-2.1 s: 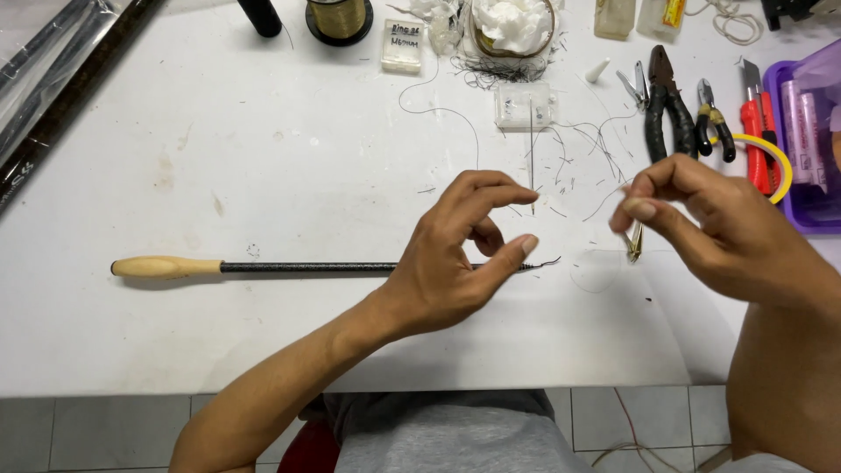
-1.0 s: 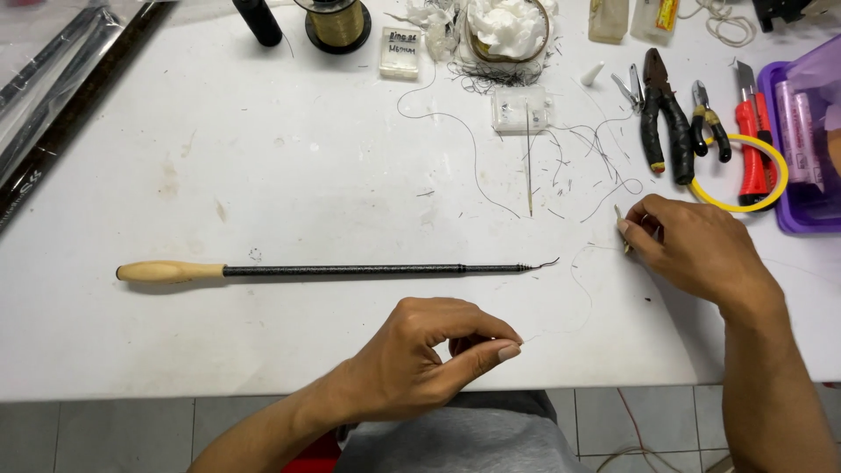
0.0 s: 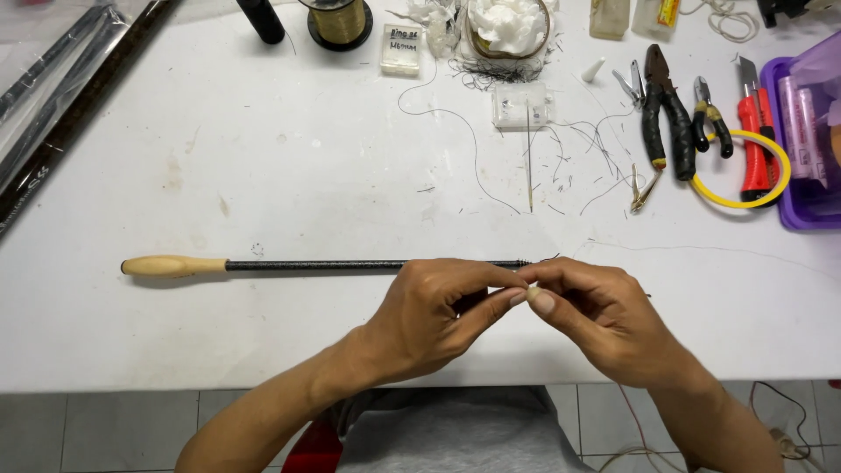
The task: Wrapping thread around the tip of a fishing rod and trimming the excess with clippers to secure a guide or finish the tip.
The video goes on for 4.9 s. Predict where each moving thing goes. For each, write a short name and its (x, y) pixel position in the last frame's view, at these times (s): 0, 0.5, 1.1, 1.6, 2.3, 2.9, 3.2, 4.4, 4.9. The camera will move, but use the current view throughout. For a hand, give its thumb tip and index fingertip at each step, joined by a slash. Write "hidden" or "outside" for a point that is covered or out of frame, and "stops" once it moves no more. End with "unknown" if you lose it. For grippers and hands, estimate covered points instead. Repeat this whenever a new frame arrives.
black fishing rod with wooden handle: (334, 265) (334, 265) (343, 259) (374, 296) (426, 288) (432, 283) (436, 285) (419, 332) (389, 336)
fine gold thread strand: (539, 279) (643, 285) (688, 250) (550, 249) (503, 190) (484, 221) (482, 228) (525, 191) (520, 224)
left hand: (525, 298)/(527, 287) (446, 279)/(438, 243) (407, 259)/(421, 249) (411, 274)/(415, 257) (449, 282)/(457, 276) (450, 279)/(462, 272) (455, 282)/(461, 273) (496, 219)/(499, 220) (475, 231)/(483, 223)
right hand: (535, 296)/(506, 284) (664, 289)/(661, 283) outside/(821, 288) (564, 250)/(558, 254) (515, 191)/(504, 190) (490, 225)/(483, 228) (488, 232)/(480, 235) (532, 192)/(524, 190) (531, 232)/(532, 238)

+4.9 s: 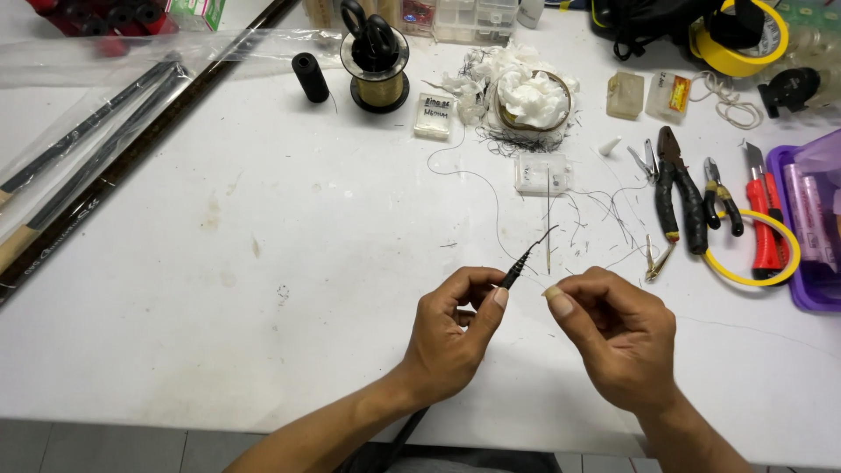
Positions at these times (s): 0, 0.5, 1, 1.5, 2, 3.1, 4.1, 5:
black fishing rod with wooden handle: (427, 401) (454, 350) (468, 342) (468, 347) (467, 348) (467, 343) (455, 347) (448, 361)
fine gold thread strand: (545, 290) (544, 298) (545, 303) (540, 304) (539, 303) (541, 301) (525, 303) (495, 365)
left hand: (502, 294)/(508, 284) (498, 298)/(508, 287) (510, 309)/(511, 291) (509, 312)/(507, 283) (508, 311)/(509, 282) (504, 315)/(507, 286) stops
right hand: (556, 299)/(556, 305) (553, 305)/(554, 308) (555, 308)/(559, 314) (548, 309)/(552, 314) (547, 307)/(551, 313) (548, 306)/(552, 309) (533, 307)/(532, 311) (491, 359)/(496, 355)

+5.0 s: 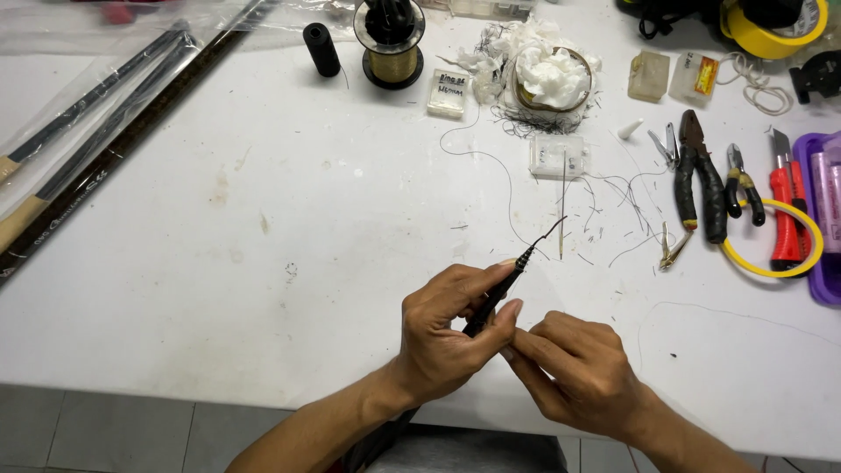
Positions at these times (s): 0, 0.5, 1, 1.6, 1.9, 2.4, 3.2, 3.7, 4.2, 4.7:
black fishing rod with wooden handle: (460, 342) (453, 340) (448, 332) (455, 327) (456, 325) (455, 325) (452, 336) (449, 339) (448, 339) (428, 365)
thin metal needle stick: (562, 206) (562, 206) (565, 203) (597, 185) (594, 181) (592, 180) (587, 322) (579, 318) (630, 284) (568, 196)
fine gold thread strand: (507, 347) (525, 364) (555, 362) (568, 358) (566, 355) (563, 354) (555, 356) (552, 356) (554, 357) (550, 367)
left hand: (516, 302)/(510, 263) (499, 296)/(501, 265) (487, 288)/(488, 255) (492, 286)/(494, 254) (492, 286)/(495, 254) (493, 288)/(493, 254) (494, 300)/(494, 266) (495, 302)/(495, 269) (493, 302)/(494, 268) (486, 297)/(487, 263)
right hand: (503, 341)/(508, 338) (522, 347)/(522, 319) (555, 206)/(573, 220) (601, 187)/(608, 197) (598, 184)/(604, 191) (594, 181)/(601, 189) (597, 325)/(605, 321) (590, 319)/(597, 315) (641, 288)/(651, 287) (567, 201)/(576, 215)

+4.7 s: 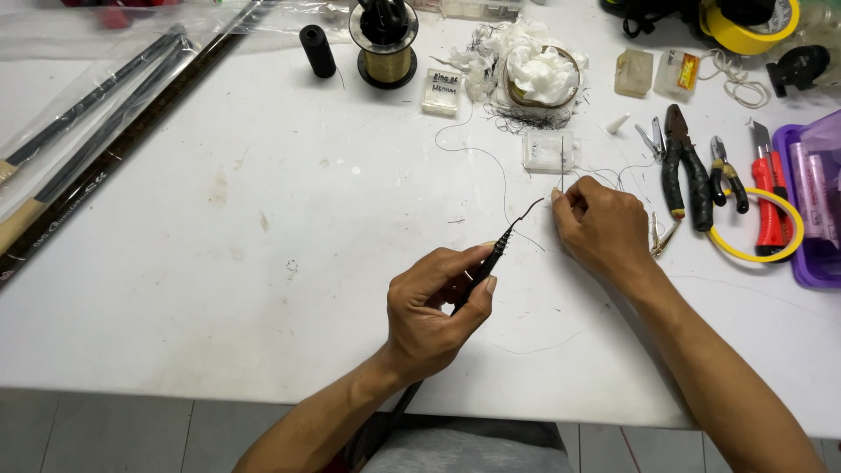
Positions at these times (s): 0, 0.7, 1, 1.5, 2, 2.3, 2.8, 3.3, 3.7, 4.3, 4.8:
black fishing rod with wooden handle: (434, 348) (416, 374) (381, 371) (364, 270) (359, 272) stops
gold nail clippers: (661, 239) (664, 241) (657, 244) (671, 227) (628, 200) (586, 184) (567, 186) stops
fine gold thread strand: (552, 346) (580, 340) (588, 337) (576, 337) (570, 333) (572, 329) (573, 322) stops
left hand: (488, 281)/(488, 248) (496, 274)/(499, 239) (518, 279)/(535, 246) (510, 229)/(538, 211) (508, 240)/(532, 198) (511, 242)/(530, 197) (511, 237)/(537, 203) stops
right hand: (561, 193)/(571, 206) (661, 205)/(679, 227) (653, 228)/(668, 247) (664, 210)/(667, 233) (623, 202)/(628, 220) (593, 209)/(602, 148) (569, 222)/(572, 180) (565, 220)/(571, 179) (566, 222)/(572, 180) stops

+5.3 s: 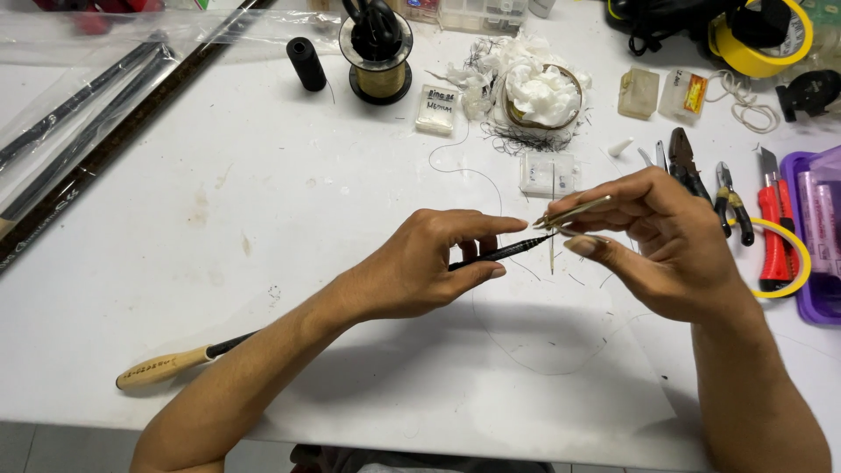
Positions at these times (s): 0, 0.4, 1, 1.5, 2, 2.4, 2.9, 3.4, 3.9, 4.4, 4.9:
black fishing rod with wooden handle: (335, 307) (336, 303) (395, 415) (426, 439) (420, 435) (420, 432) (423, 424) (420, 423) stops
gold nail clippers: (568, 218) (660, 230) (630, 268) stops
fine gold thread strand: (562, 373) (565, 377) (586, 397) (559, 318) (573, 323) (574, 316) (580, 315) stops
left hand: (501, 272)/(526, 226) (499, 260)/(504, 246) (520, 297)/(522, 275) (523, 332)/(521, 313) (515, 329)/(512, 300) (512, 332)/(512, 307) (504, 327)/(508, 303) (512, 330)/(495, 299) (498, 318)/(512, 305) (509, 330)/(501, 307) (497, 320)/(514, 306)
right hand: (575, 249)/(587, 207) (659, 219)/(655, 228) (584, 279)/(587, 265) (579, 329)/(555, 323) (593, 328)/(585, 329) (593, 321)/(585, 322) (601, 318)/(593, 322) stops

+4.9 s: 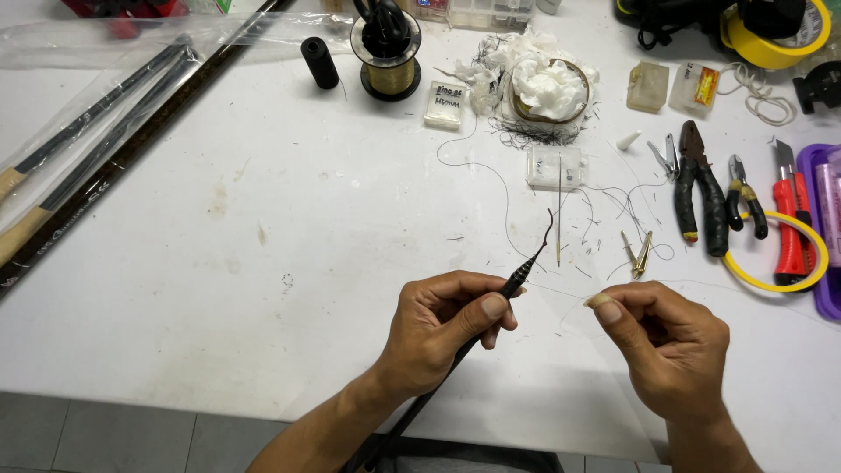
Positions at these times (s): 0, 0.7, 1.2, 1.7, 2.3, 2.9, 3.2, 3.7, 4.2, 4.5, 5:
black fishing rod with wooden handle: (427, 394) (428, 395) (424, 395) (427, 391) (425, 401) (426, 398) (428, 394) (427, 400) (425, 406) stops
fine gold thread strand: (586, 301) (586, 302) (586, 306) (597, 309) (592, 311) (591, 309) (591, 308) (588, 313) (584, 315) (580, 319) (593, 327)
left hand: (499, 302)/(517, 289) (495, 298)/(521, 295) (499, 302)/(496, 276) (501, 306)/(497, 284) (518, 324)/(499, 289) (513, 321)/(509, 283) (501, 306)/(508, 296) (512, 318)/(503, 294) (506, 302)/(533, 308) (505, 301)/(532, 313) (505, 304)/(531, 315)
right hand: (605, 304)/(600, 309) (606, 303)/(599, 308) (607, 308)/(601, 310) (618, 314)/(610, 310) (610, 314)/(605, 312) (609, 312)/(605, 312) (609, 312)/(605, 310) (607, 316)/(603, 316) (603, 320)/(597, 319) (596, 325)/(590, 325) (610, 334)/(606, 329)

